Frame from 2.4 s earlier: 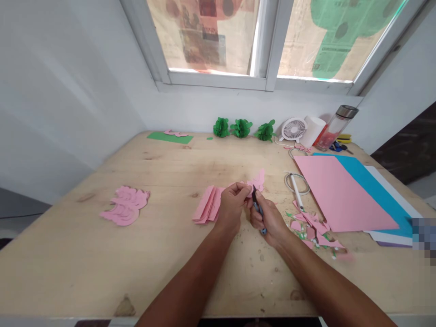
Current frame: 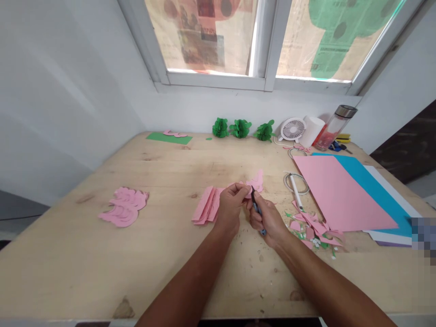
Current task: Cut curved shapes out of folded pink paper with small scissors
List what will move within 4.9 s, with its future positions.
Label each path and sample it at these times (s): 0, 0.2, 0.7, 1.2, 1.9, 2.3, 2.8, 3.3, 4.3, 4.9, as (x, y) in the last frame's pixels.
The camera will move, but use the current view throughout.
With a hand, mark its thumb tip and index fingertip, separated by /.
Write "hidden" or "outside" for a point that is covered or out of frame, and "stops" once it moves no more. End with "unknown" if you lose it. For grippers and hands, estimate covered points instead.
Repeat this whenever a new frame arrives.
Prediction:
small dark scissors: (255, 205) (255, 205) (256, 205) (256, 205) (256, 205) (256, 205) (256, 205) (257, 203) (269, 192) (271, 192)
left hand: (251, 186)/(248, 195) (251, 186)/(247, 195) (251, 188)/(247, 196) (250, 188)/(248, 195) (252, 191)/(247, 196) (251, 191)/(247, 197) (251, 191)/(247, 197) (252, 188)/(248, 196) (247, 185)/(246, 183) (250, 187)/(250, 184)
right hand: (255, 192)/(250, 208) (255, 193)/(250, 208) (254, 192)/(250, 208) (254, 192)/(250, 208) (254, 192)/(249, 209) (254, 192)/(250, 208) (254, 193)/(250, 208) (256, 191)/(251, 207) (257, 192)/(255, 195) (260, 192)/(259, 196)

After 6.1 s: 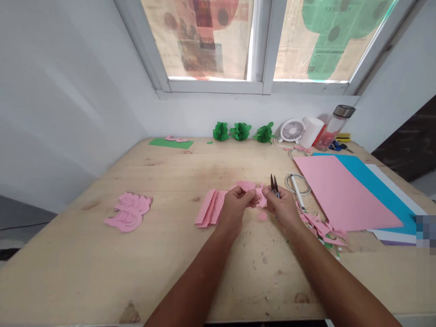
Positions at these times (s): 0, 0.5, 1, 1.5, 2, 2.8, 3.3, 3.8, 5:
small dark scissors: (275, 189) (274, 190) (272, 191) (261, 207) (258, 207) (258, 204) stops
folded pink paper with curved cuts: (255, 193) (253, 192) (252, 193) (244, 193) (245, 191) stops
left hand: (256, 191)/(256, 194) (253, 189)/(252, 190) (254, 190)/(254, 195) (239, 183)/(240, 186) (245, 184)/(244, 188) stops
right hand: (263, 190)/(266, 194) (261, 192)/(264, 195) (260, 192)/(264, 198) (259, 193)/(251, 207) stops

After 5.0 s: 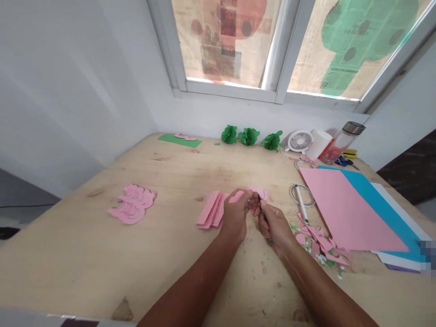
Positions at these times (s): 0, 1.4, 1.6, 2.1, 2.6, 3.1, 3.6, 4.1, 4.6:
small dark scissors: (262, 211) (280, 198) (284, 196) (284, 196) (284, 196) (279, 208) (270, 208) (265, 194) (265, 194)
folded pink paper with curved cuts: (255, 195) (259, 203) (259, 202) (263, 205) (269, 208) (268, 206) (261, 202) stops
left hand: (254, 191)/(253, 195) (256, 191)/(255, 191) (253, 190)/(254, 190) (264, 202)/(262, 207) (268, 205)/(264, 210) (263, 198)/(261, 203) (259, 193)/(256, 198) stops
right hand: (262, 200)/(258, 215) (269, 198)/(272, 204) (272, 196)/(275, 202) (274, 196)/(275, 202) (273, 195)/(275, 202) (279, 192)/(269, 203) (267, 199)/(267, 215) (265, 201)/(266, 215) (265, 201)/(260, 213)

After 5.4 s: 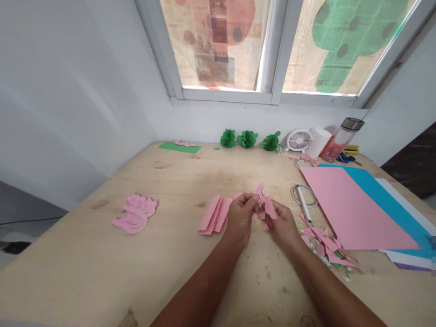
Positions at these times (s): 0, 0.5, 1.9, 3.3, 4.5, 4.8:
small dark scissors: (264, 193) hidden (264, 213) (262, 210) (263, 211) (263, 214)

